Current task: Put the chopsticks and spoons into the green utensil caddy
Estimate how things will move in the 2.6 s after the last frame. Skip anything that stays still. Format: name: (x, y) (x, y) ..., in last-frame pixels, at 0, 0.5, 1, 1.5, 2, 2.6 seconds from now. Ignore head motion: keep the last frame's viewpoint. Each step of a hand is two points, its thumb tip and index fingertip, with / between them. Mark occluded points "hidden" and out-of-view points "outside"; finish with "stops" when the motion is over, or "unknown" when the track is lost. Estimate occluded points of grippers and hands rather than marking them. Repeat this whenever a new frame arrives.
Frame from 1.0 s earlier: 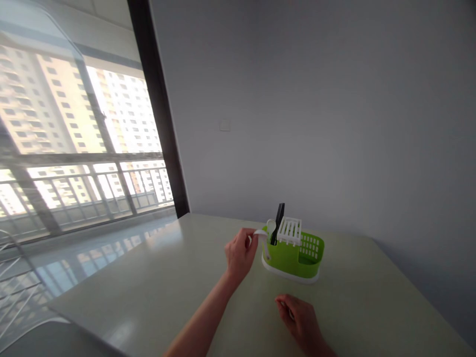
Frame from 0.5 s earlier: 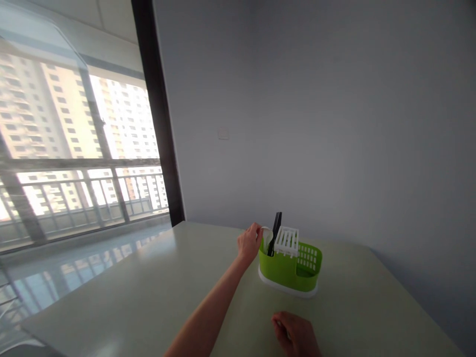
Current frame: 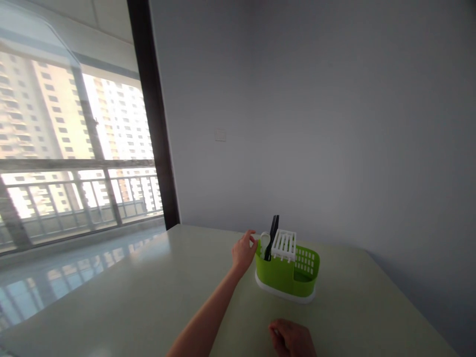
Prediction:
white spoon: (263, 238) (266, 240) (266, 240) (300, 243) (325, 247) (325, 247)
green utensil caddy: (286, 270) (286, 270) (288, 267) (324, 271) (349, 275) (350, 276)
left hand: (255, 241)/(255, 234) (239, 302)/(236, 314) (240, 298)/(238, 309) stops
right hand: (273, 331)/(270, 335) (287, 319)/(280, 310) (301, 282)/(306, 285) (347, 288)/(350, 288) (377, 294)/(377, 288) (354, 316)/(359, 327)

